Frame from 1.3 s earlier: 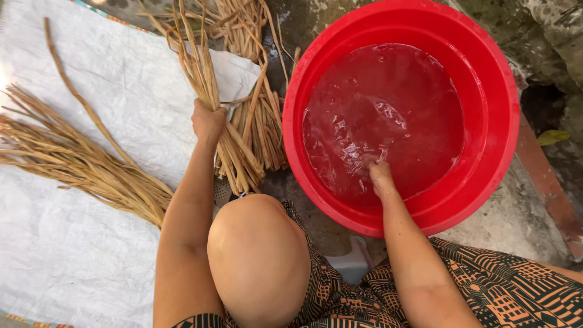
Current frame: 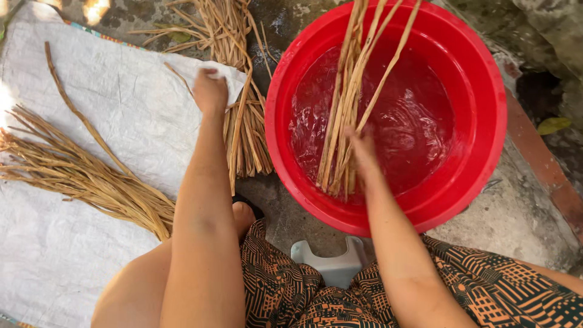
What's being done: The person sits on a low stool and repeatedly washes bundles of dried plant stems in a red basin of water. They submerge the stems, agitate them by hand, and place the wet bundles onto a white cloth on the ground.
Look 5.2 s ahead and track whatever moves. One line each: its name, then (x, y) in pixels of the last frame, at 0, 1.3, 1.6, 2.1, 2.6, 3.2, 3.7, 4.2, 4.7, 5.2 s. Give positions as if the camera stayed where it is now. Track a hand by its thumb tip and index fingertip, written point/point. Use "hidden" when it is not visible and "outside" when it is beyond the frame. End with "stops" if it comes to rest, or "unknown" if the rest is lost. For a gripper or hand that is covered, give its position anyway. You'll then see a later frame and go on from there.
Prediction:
bundle of dried plant stems: (348, 100) (376, 86) (403, 83) (426, 93) (410, 100) (367, 108) (432, 113) (391, 107) (377, 112) (372, 112)
small bunch of dried stems: hidden (198, 40) (203, 59) (345, 88) (337, 101) hidden hidden hidden hidden hidden
single dried stem: hidden hidden hidden hidden hidden hidden (276, 53) (340, 126) (340, 125) hidden
left hand: (228, 68)/(218, 63) (200, 53)/(198, 44) (196, 3)/outside (362, 60)/(353, 47) (317, 121)/(310, 109) (332, 141)/(331, 141) (256, 36)/(257, 43) (326, 74)/(338, 68) (353, 147)/(344, 142) (356, 152)/(343, 163)
right hand: (345, 126)/(356, 126) (356, 131)/(355, 132) (376, 113)/(376, 111) (391, 123)/(392, 113) (378, 124)/(385, 115) (342, 145)/(343, 141) (397, 138)/(400, 135) (372, 135)/(385, 131) (349, 141)/(348, 148) (357, 143)/(358, 152)

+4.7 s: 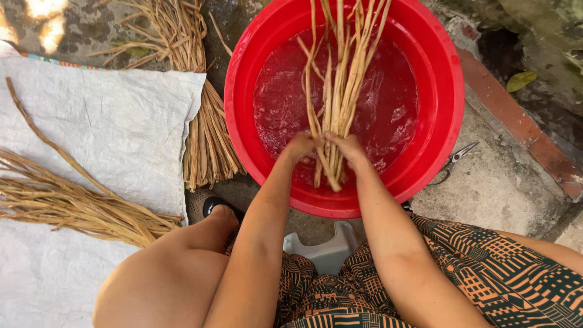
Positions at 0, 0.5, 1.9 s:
bundle of dried plant stems: (344, 96) (341, 96) (325, 88)
left hand: (327, 134)/(319, 131) (331, 139)/(322, 152) (319, 121)/(317, 125)
right hand: (321, 128)/(323, 135) (330, 129)/(334, 138) (347, 111)/(339, 114)

